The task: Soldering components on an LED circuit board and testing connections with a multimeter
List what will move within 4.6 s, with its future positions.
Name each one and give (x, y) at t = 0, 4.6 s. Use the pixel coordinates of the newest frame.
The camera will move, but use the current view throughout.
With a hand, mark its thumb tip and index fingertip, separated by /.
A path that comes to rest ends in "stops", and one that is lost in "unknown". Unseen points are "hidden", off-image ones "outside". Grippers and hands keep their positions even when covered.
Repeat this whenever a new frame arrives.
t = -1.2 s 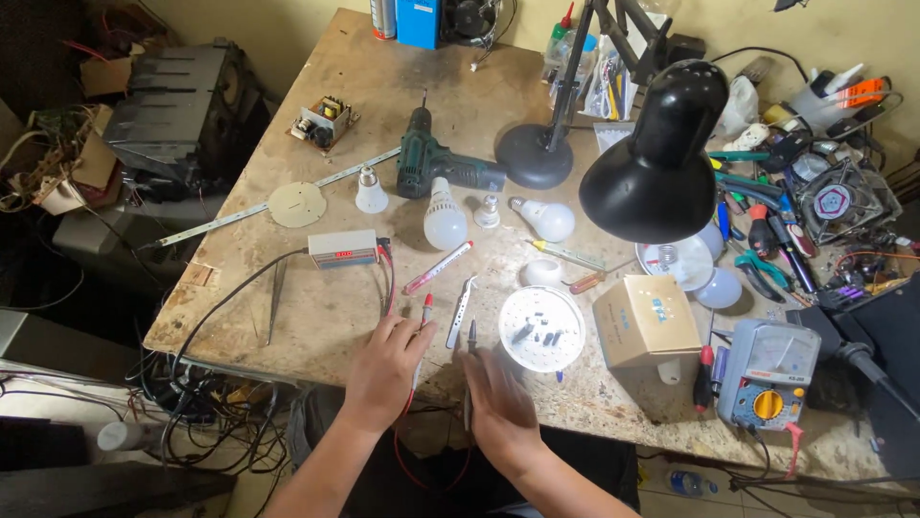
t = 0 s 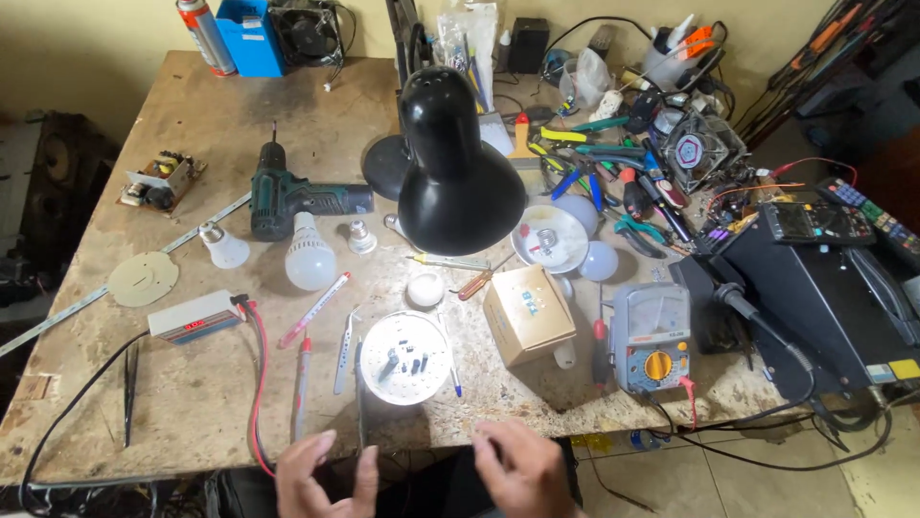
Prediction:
left hand: (360, 443)/(323, 433) (316, 413)/(311, 394)
right hand: (471, 439)/(469, 433) (430, 439)/(430, 439)

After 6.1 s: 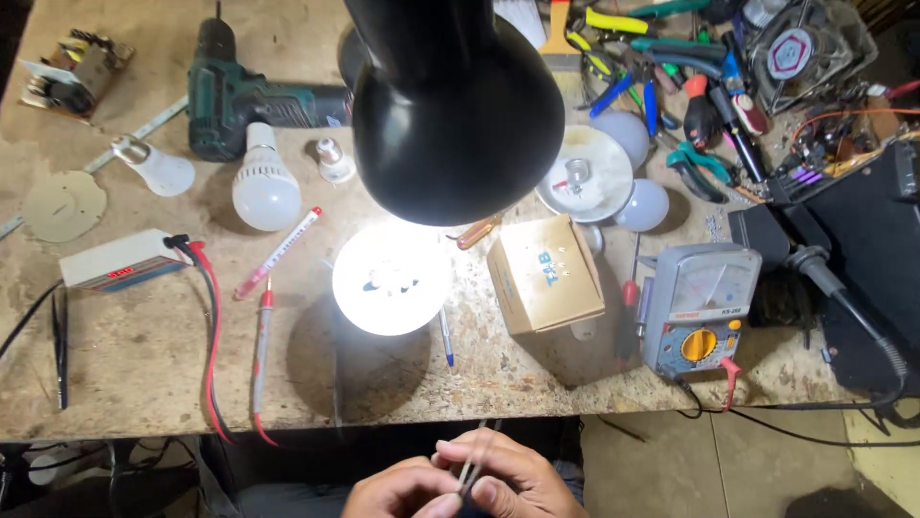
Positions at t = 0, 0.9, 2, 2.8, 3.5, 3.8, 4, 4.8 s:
silver curved tweezers: (473, 463) (601, 280) (590, 265) (586, 274) stops
left hand: (459, 500)/(456, 495) (555, 327)/(528, 281) (544, 324)/(526, 282) (548, 327)/(522, 281) (560, 332)/(525, 268) (559, 335)/(523, 268) (557, 338)/(512, 270) (559, 333)/(523, 271)
right hand: (483, 487)/(442, 452) (619, 300)/(596, 275) (601, 273)/(581, 257) (604, 286)/(582, 267) (598, 277)/(574, 268) stops

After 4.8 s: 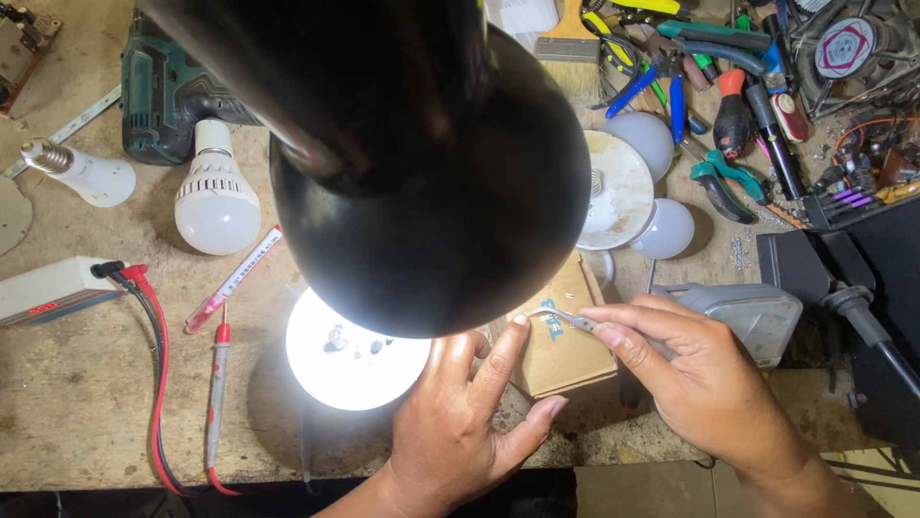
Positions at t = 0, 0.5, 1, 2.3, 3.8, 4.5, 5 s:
silver curved tweezers: (592, 327) (599, 331) (591, 328) (569, 356) (614, 364) (620, 377) (598, 394)
left hand: (560, 398)/(519, 322) (561, 405)/(507, 325) (557, 399)/(520, 325) (546, 407)/(501, 335) (541, 363)/(535, 365) (534, 364)/(540, 344) (543, 372)/(532, 353)
right hand: (607, 333)/(578, 313) (613, 339)/(584, 318) (603, 334)/(575, 317) (586, 380)/(585, 354) (633, 375)/(605, 355) (639, 400)/(637, 370) (606, 409)/(616, 393)

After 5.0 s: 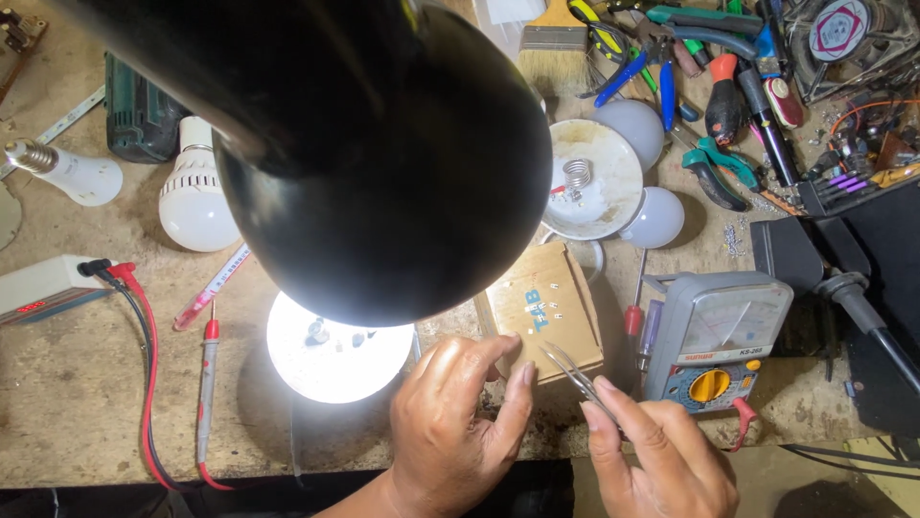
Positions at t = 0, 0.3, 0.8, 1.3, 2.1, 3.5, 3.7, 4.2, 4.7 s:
silver curved tweezers: (584, 384) (562, 388) (565, 380) (592, 364) (607, 358) (570, 311) (571, 311) (567, 313) (589, 368)
left hand: (524, 362)/(513, 344) (525, 378)/(505, 358) (522, 380)/(503, 362) (522, 353)/(523, 336) (524, 358)/(523, 326) (523, 361)/(484, 307) (523, 361)/(485, 307) (522, 363)/(483, 303) (539, 385)/(488, 310)
right hand: (592, 399)/(601, 383) (566, 403)/(579, 391) (571, 396)/(577, 382) (612, 379)/(597, 357) (624, 378)/(621, 351) (571, 322)/(568, 301) (571, 321)/(570, 299) (575, 325)/(570, 303) (603, 386)/(603, 359)

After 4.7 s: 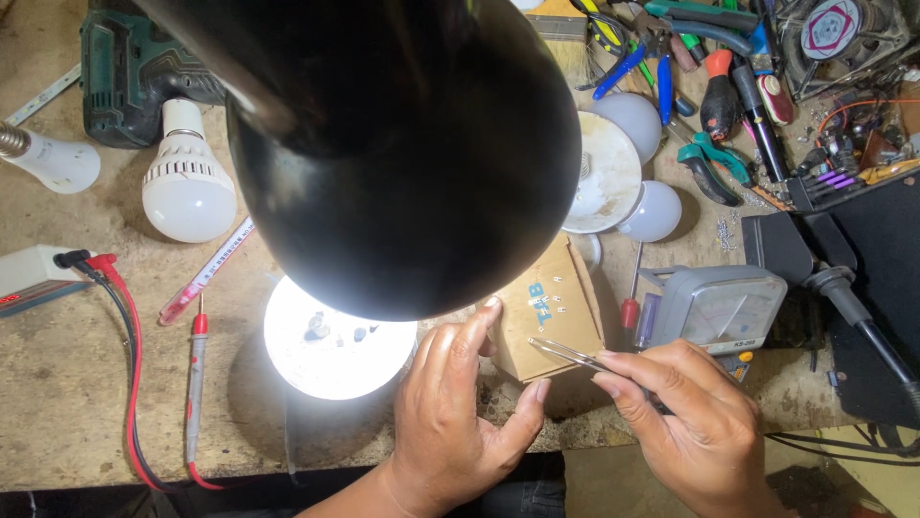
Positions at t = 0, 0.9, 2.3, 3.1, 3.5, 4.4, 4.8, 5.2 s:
silver curved tweezers: (589, 363) (590, 372) (594, 355) (596, 353) (598, 361) (598, 347) stops
left hand: (541, 381)/(490, 305) (541, 385)/(528, 334) (535, 382)/(512, 339) (535, 382)/(514, 340) stops
right hand: (603, 381)/(604, 354) (601, 389)/(607, 363) (615, 377)/(617, 351) (615, 370)/(611, 347) (613, 381)/(611, 355) (619, 365)/(612, 335) (620, 355)/(613, 333) (619, 356)/(609, 334)

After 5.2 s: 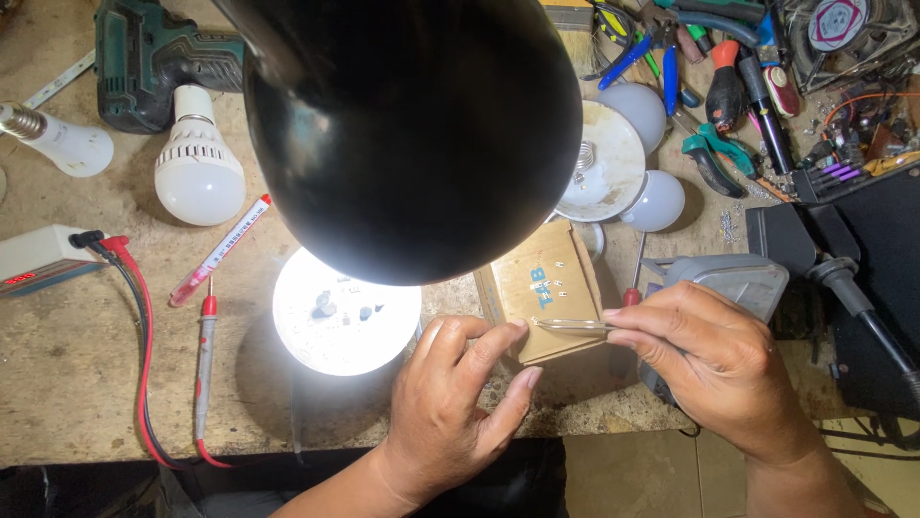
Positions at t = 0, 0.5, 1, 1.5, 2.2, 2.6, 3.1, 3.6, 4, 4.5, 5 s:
silver curved tweezers: (592, 327) (591, 328) (642, 387) (503, 365) (505, 380) (505, 380) (505, 380) (505, 380) (505, 380) hidden hidden
red-tipped grey test probe: (204, 364) (204, 364) (204, 364) (204, 364) (121, 430) outside (445, 493) (442, 404) (437, 402) (437, 404) (444, 403)
black-tipped grey test probe: (298, 400) (298, 400) (298, 400) (298, 400) (297, 451) (639, 453) (687, 385) (649, 400) (637, 397) stops
left hand: (533, 367)/(518, 327) (533, 370)/(517, 326) (510, 448)/(488, 412) (210, 403)/(181, 384) (146, 457)/(132, 413) outside (459, 473)/(470, 462) (489, 381)/(484, 355) (485, 377)/(483, 351) (487, 376)/(488, 352) (491, 374)/(491, 355)
right hand: (619, 340)/(609, 319) (615, 342)/(604, 320) (673, 412)/(675, 386) (498, 374)/(495, 359) (320, 511)/(302, 498) (630, 465)/(628, 400) (670, 381)/(658, 351) (597, 369)/(597, 362) (583, 362)/(584, 353) stops

